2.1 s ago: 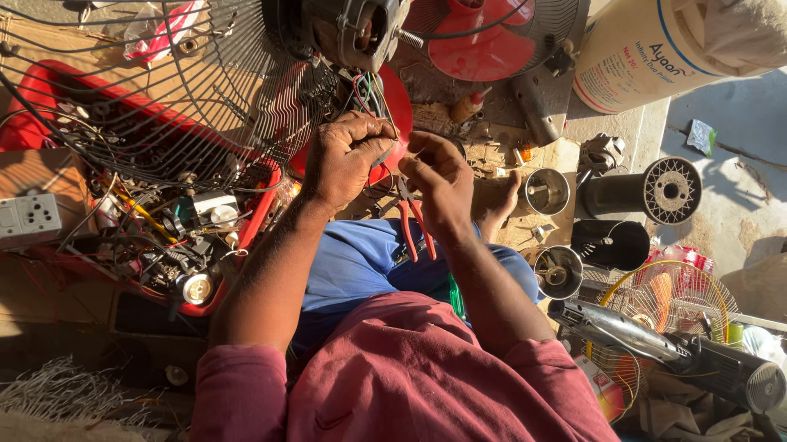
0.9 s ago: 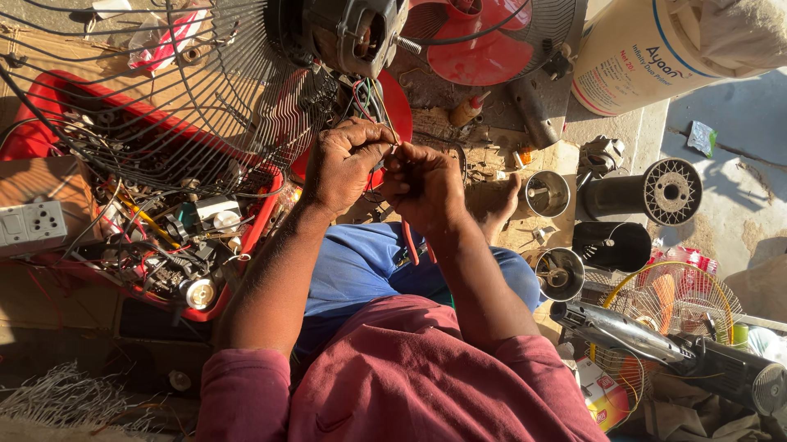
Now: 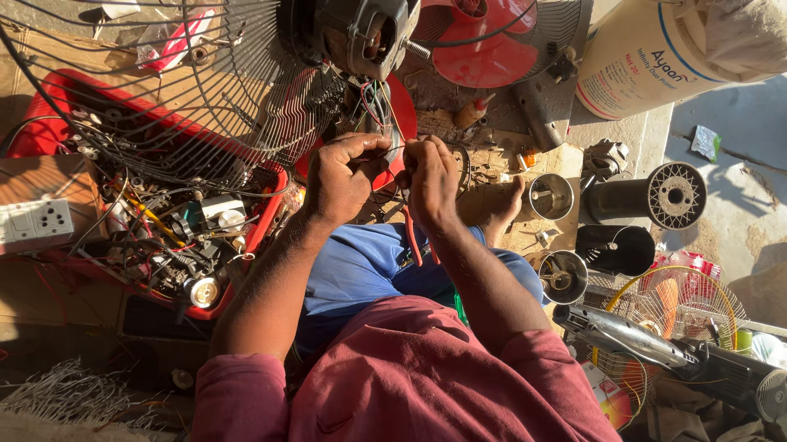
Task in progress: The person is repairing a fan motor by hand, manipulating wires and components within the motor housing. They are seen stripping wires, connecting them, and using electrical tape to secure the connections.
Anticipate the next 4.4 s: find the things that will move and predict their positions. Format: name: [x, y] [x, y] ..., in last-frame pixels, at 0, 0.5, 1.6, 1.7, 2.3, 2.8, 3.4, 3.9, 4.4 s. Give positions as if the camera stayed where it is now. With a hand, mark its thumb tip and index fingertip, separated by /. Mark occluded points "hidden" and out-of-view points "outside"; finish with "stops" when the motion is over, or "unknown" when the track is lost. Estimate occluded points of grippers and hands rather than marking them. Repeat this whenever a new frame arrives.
bunch of coloured fan motor wires: [379, 117] [376, 117] [377, 118] [377, 118] [373, 116] [365, 126] stops
left hand: [376, 161]/[386, 143] [365, 167]/[382, 148] [383, 163]/[387, 152] [384, 164]/[386, 153] [383, 172]/[382, 159] [426, 231]/[424, 215] [476, 263]/[482, 256] [296, 244]/[296, 236] [304, 236]/[293, 237]
right hand: [419, 141]/[410, 146] [408, 132]/[405, 152] [414, 121]/[409, 142] [427, 116]/[418, 149] [403, 140]/[388, 140] [464, 192]/[441, 149] [528, 220]/[463, 164] [536, 215]/[539, 204] [509, 243]/[512, 238]

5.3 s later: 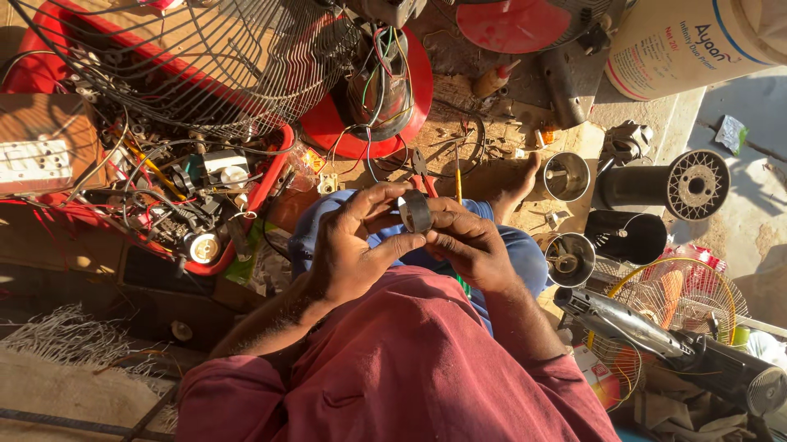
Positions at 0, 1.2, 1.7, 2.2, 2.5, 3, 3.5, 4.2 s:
black electrical tape roll: [414, 211] [405, 228] [398, 216] [399, 221] [404, 217] [402, 216] [402, 213] [408, 210]
left hand: [415, 239]/[404, 187] [382, 219]/[404, 211] [381, 201]/[395, 206] [389, 199]/[402, 211] [388, 194]/[405, 211] [392, 195]/[400, 208] [391, 191]/[403, 208] [400, 225]/[401, 205]
right hand: [434, 237]/[419, 225] [419, 251]/[426, 222] [412, 243]/[421, 217] [424, 236]/[426, 229] [438, 230]/[441, 212] [427, 227]/[427, 218] [432, 224]/[433, 216] [449, 212]/[440, 207]

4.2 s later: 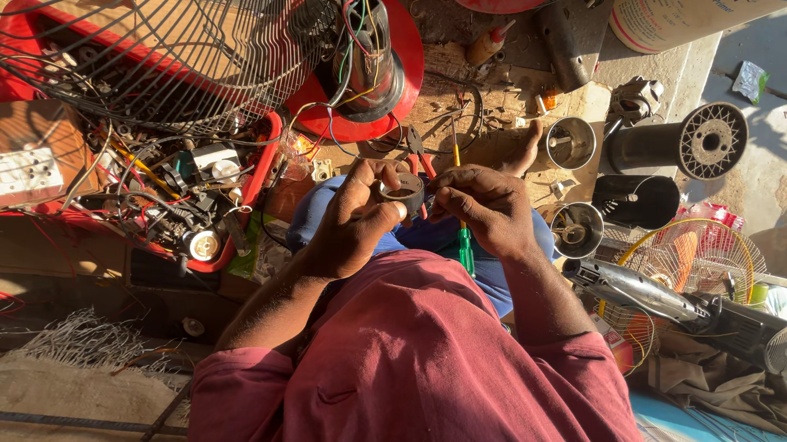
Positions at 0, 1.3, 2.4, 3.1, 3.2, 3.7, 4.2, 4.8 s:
black electrical tape roll: [402, 194] [412, 206] [402, 202] [410, 242] [412, 241] [435, 196] [428, 198] [425, 140]
left hand: [396, 210]/[395, 188] [420, 234]/[416, 215] [407, 224]/[401, 206] [411, 236]/[417, 170] [412, 231]/[415, 169] [411, 198]/[415, 180] [405, 188]/[400, 187] [349, 97]/[347, 80]
right hand: [446, 192]/[437, 187] [441, 209]/[440, 202] [432, 203]/[427, 199] [441, 249]/[425, 226] [436, 249]/[420, 226] [454, 223]/[466, 200] [442, 225]/[435, 208] [447, 154]/[436, 148]

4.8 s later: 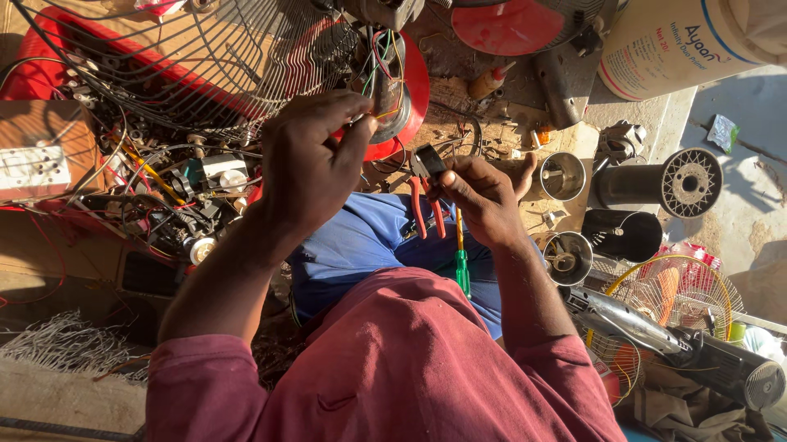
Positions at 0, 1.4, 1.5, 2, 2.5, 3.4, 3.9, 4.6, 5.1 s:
black electrical tape roll: [429, 163] [394, 130] [393, 132] [391, 135] [393, 135] [366, 100] [379, 123] [382, 135] [381, 138]
left hand: [366, 117]/[365, 101] [372, 122]/[373, 115] [370, 121]/[369, 117] [368, 123]/[372, 116] [367, 127]/[375, 118] [362, 131]/[363, 130] [357, 128]/[355, 142] [358, 123]/[358, 121] [357, 124]/[358, 125]
right hand: [450, 177]/[439, 171] [408, 134]/[395, 131] [408, 137]/[395, 134] [410, 146]/[400, 142] [413, 149]/[403, 144] [397, 93]/[393, 78] [386, 149]/[383, 131] [387, 157]/[381, 143] [388, 161]/[383, 147]

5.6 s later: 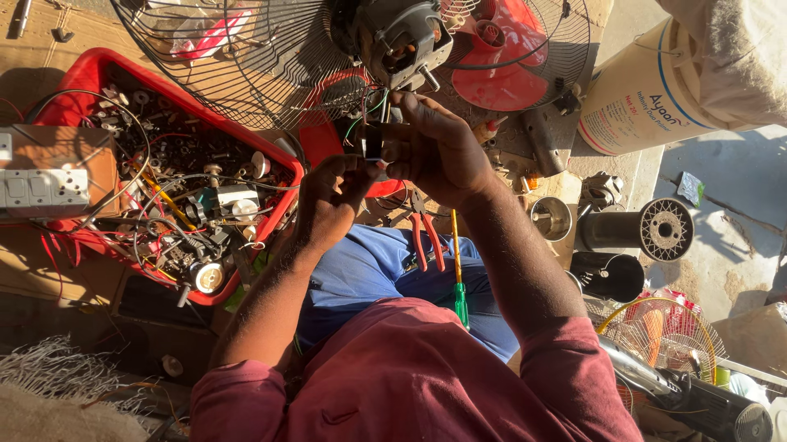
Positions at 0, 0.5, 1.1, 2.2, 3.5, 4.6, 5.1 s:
black electrical tape roll: [370, 141] [386, 161] [384, 172] [378, 165] [375, 158] [365, 141] [384, 162]
left hand: [369, 168]/[368, 168] [359, 146]/[367, 161] [366, 158]/[364, 157] [357, 156]/[356, 154] [358, 151]/[357, 141] [366, 169]/[363, 169] [362, 151]/[358, 153]
right hand: [411, 107]/[393, 99] [397, 182]/[386, 160] [391, 193]/[391, 176] [385, 180]/[386, 161] [384, 171]/[381, 159] [408, 126]/[404, 111] [381, 177]/[383, 157]

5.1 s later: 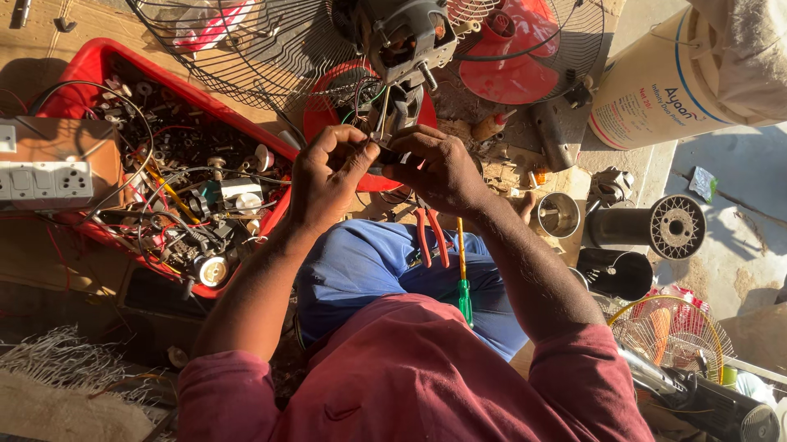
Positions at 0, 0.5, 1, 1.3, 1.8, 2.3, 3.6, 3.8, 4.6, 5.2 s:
black electrical tape roll: [389, 157] [389, 159] [374, 127] [387, 150] [385, 151] [378, 145] [385, 145] [387, 147] [363, 124] [370, 146]
left hand: [366, 145]/[363, 147] [358, 155]/[363, 142] [359, 138]/[364, 153] [361, 147]/[360, 154] [359, 153]/[362, 145] [350, 134]/[355, 150] [358, 142]/[355, 151] [356, 146]/[356, 142] [344, 125]/[351, 140] [344, 142]/[341, 131]
right hand: [386, 172]/[387, 151] [395, 177]/[394, 159] [397, 141]/[411, 113] [386, 165]/[400, 138] [398, 156]/[413, 131] [377, 162]/[389, 125] [379, 161]/[383, 138] [381, 164]/[379, 139] [375, 146]/[379, 110] [367, 158]/[365, 137]

